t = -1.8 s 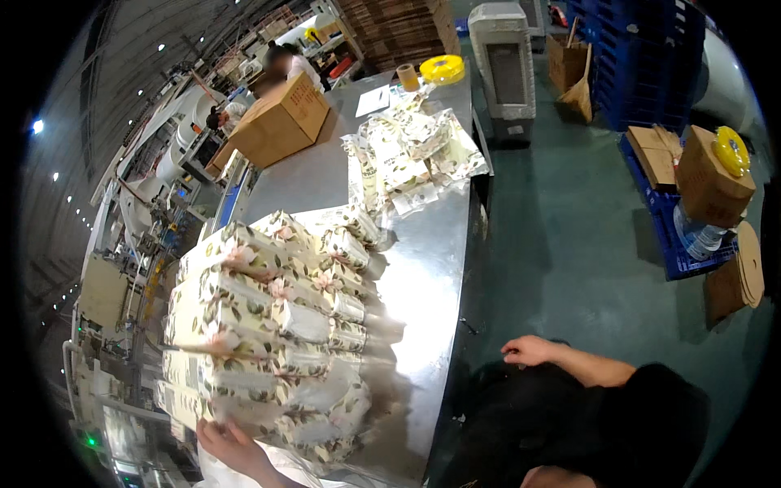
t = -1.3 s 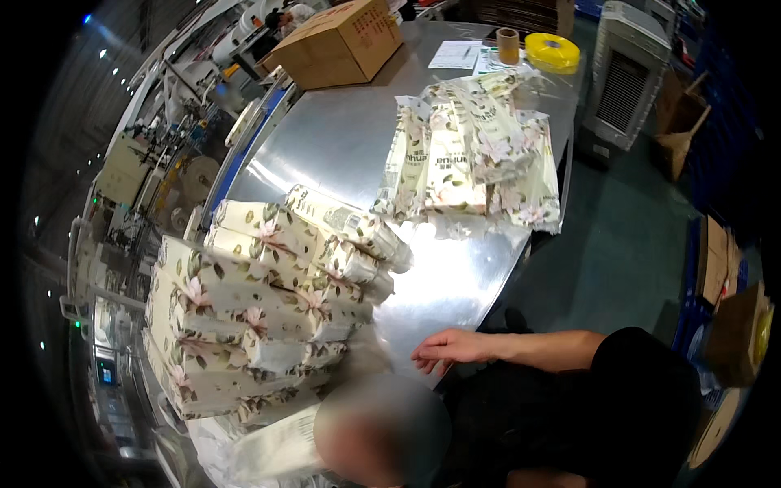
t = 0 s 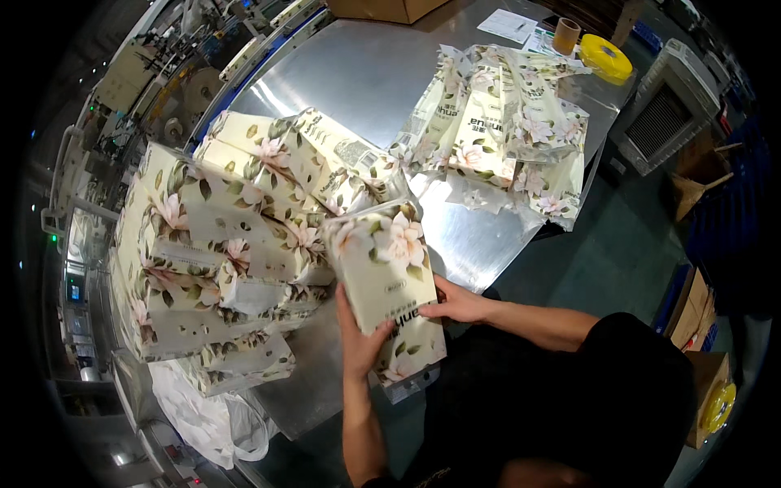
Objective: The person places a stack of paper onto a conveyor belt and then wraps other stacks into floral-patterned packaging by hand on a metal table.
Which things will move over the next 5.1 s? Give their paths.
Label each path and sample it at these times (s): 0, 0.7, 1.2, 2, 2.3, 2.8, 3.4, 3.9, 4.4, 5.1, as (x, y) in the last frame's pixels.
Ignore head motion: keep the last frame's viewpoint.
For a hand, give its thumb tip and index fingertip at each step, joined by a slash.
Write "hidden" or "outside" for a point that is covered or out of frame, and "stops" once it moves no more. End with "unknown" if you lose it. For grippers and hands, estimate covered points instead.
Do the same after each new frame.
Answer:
floral Manhua tissue wrapper: (388, 293) (425, 385) (435, 405) (423, 395) (426, 402) (427, 404) (426, 405) (422, 406) (417, 402) (412, 411)
left hand: (392, 322)/(340, 285) (387, 419)/(370, 346) (384, 425)/(382, 371) (382, 414)/(381, 371) (391, 414)/(397, 362) (397, 414)/(398, 354) (397, 410)/(397, 349) (396, 407)/(398, 353) (386, 402)/(386, 350) (380, 407)/(375, 355)
right hand: (420, 312)/(413, 278) (458, 363)/(434, 339) (425, 387)/(412, 372) (482, 367)/(468, 351) (433, 392)/(411, 375) (436, 391)/(413, 375) (429, 384)/(405, 370) (449, 393)/(442, 381) (464, 381)/(426, 371) (500, 391)/(480, 393)

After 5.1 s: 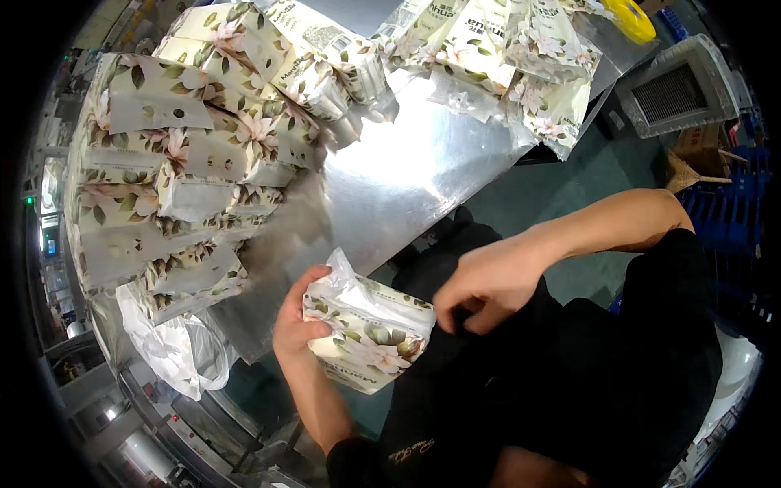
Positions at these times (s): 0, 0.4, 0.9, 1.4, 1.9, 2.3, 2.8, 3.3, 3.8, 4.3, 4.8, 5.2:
floral Manhua tissue wrapper: (366, 339) (367, 336) (380, 337) (365, 336) (361, 348) (368, 350) (357, 344) (359, 351) (343, 254) (380, 189) (388, 180) (392, 182)
white tissue paper stack: (360, 296) (376, 294) (399, 291) (376, 294) (365, 303) (390, 305) (366, 303) (388, 337) hidden hidden hidden hidden
left hand: (328, 332)/(328, 267) (335, 327)/(336, 260) (342, 326)/(344, 260) (324, 333)/(320, 266) (323, 340)/(318, 273) (329, 332)/(329, 273) (313, 339)/(302, 275) (326, 349)/(318, 284) (274, 249)/(257, 228) (315, 205)/(304, 219) (510, 181)/(491, 168) (487, 184)/(465, 172)
right hand: (471, 329)/(447, 328) (450, 329)/(415, 322) (475, 341)/(468, 317) (436, 298)/(423, 257) (423, 319)/(422, 302) (454, 273)/(464, 261) (412, 258)/(396, 252) (334, 319)/(314, 306) (423, 221)/(414, 204) (495, 182)/(485, 175) (482, 179)/(476, 171) (512, 186)/(508, 183)

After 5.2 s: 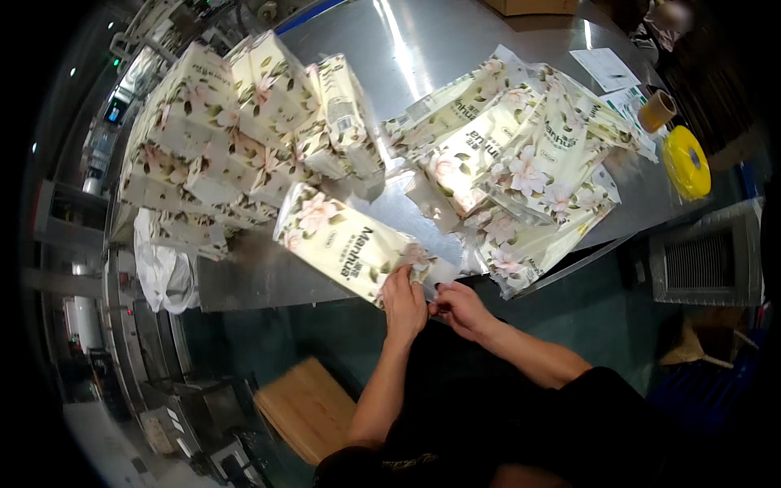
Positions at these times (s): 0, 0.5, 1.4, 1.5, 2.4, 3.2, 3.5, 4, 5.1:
floral Manhua tissue wrapper: (351, 246) (382, 242) (445, 294) (447, 297) (538, 269) (492, 49) (481, 89) stops
white tissue paper stack: hidden hidden (326, 224) (325, 227) (344, 235) (357, 233) (365, 236) (363, 236) (340, 262)
left hand: (417, 286)/(406, 267) (432, 281)/(424, 274) (416, 273)/(413, 277) (415, 274)/(412, 277) (422, 274)/(416, 278) (442, 301)/(440, 283) (394, 326)/(409, 321) (303, 215)/(309, 207) (294, 294)/(289, 272)
right hand: (436, 299)/(434, 295) (459, 277)/(463, 288) (528, 344)/(527, 365) (529, 346)/(529, 368) (646, 298)/(647, 303) (596, 90)/(598, 64) (434, 283)/(427, 286) (408, 257)/(426, 255) (377, 290)/(408, 238)

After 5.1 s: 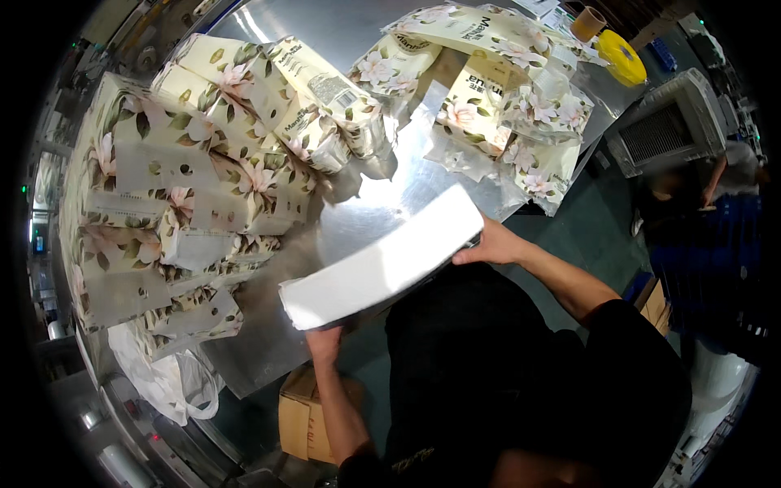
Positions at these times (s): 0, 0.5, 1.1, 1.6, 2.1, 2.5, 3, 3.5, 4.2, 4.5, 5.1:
white tissue paper stack: (384, 259) (387, 271) (381, 272) (383, 274) (373, 288) (345, 312) (309, 381) (216, 431) (174, 369) (142, 367) hidden
left hand: (342, 322)/(320, 302) (330, 324)/(318, 300) (336, 336)/(311, 309) (340, 312)/(325, 297) (325, 330)/(312, 313) (314, 361)/(298, 343) (305, 414)/(289, 407) (238, 449)/(228, 440) (184, 389)/(180, 388) (172, 391)/(167, 388) (113, 323)/(92, 322)
right hand: (455, 262)/(452, 198) (461, 264)/(454, 201) (468, 255)/(466, 200) (445, 252)/(448, 212) (433, 263)/(434, 227) (402, 270)/(393, 232) (335, 341)/(318, 306) (218, 417)/(204, 389) (197, 399)/(189, 389) (239, 388)/(241, 377) (329, 350)/(330, 335)

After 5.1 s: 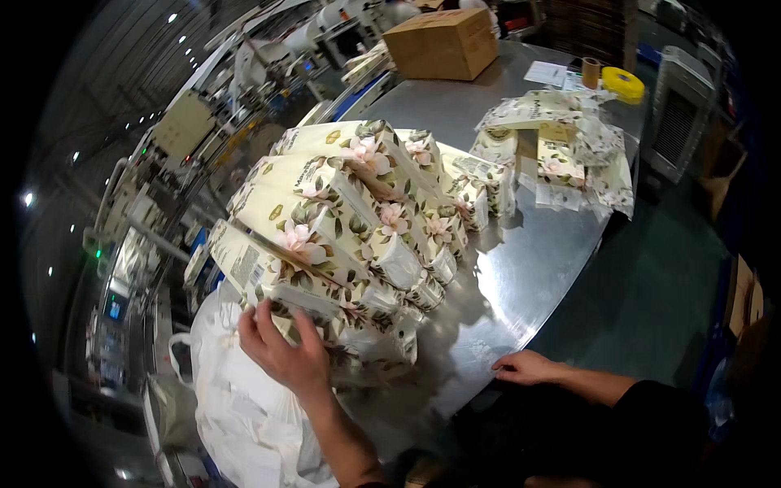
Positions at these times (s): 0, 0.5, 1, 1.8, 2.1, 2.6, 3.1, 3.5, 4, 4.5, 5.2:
floral Manhua tissue wrapper: (262, 274) (275, 293) (495, 368) (578, 334) (566, 344) (548, 351) (548, 357) (522, 371) (475, 310) (527, 298) (520, 287)
torn clear plastic strip: hidden hidden hidden hidden hidden (602, 309) (597, 322) (577, 227) (588, 110) stops
left hand: (295, 315)/(269, 305) (309, 335)/(300, 333) (600, 367)/(597, 355) (578, 328)/(557, 287) (566, 338)/(554, 307) (543, 347)/(530, 314) (540, 343)/(525, 316) (526, 333)/(506, 313) (454, 262)/(440, 256) (477, 297)/(469, 298) (517, 296)/(493, 299)
right hand: (498, 377)/(494, 368) (500, 377)/(490, 369) (544, 337)/(528, 368) (585, 298)/(568, 287) (587, 307)/(582, 298) (619, 285)/(599, 276) (606, 317)/(606, 309) (597, 223)/(606, 224) (561, 132)/(559, 107) (595, 272)/(584, 272) (587, 254)/(582, 252)

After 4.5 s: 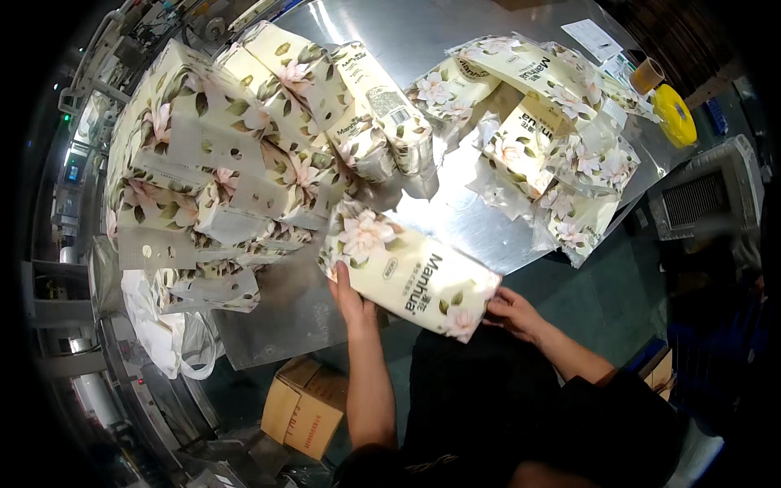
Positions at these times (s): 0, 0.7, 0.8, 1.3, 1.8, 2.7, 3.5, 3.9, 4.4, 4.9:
floral Manhua tissue wrapper: (412, 274) (407, 262) (402, 262) (414, 267) (563, 261) (422, 69) stops
white tissue paper stack: hidden hidden hidden (333, 235) (386, 261) (391, 256) (387, 258) (387, 280) (396, 287) (396, 285)
left hand: (339, 264)/(339, 254) (369, 294)/(343, 283) (446, 308)/(431, 290) (478, 277)/(454, 263) (483, 268)/(456, 258) (311, 253)/(297, 248) (335, 298)/(321, 278) (308, 305)/(310, 292) (357, 338)/(341, 313) (313, 317)/(314, 304)
right hand: (489, 305)/(484, 289) (495, 278)/(493, 270) (494, 280)/(493, 273) (532, 293)/(536, 291) (669, 258)/(670, 256) (480, 279)/(482, 270) (452, 281)/(468, 238) (458, 283)/(459, 246) (459, 302)/(467, 236) (480, 266)/(482, 247)

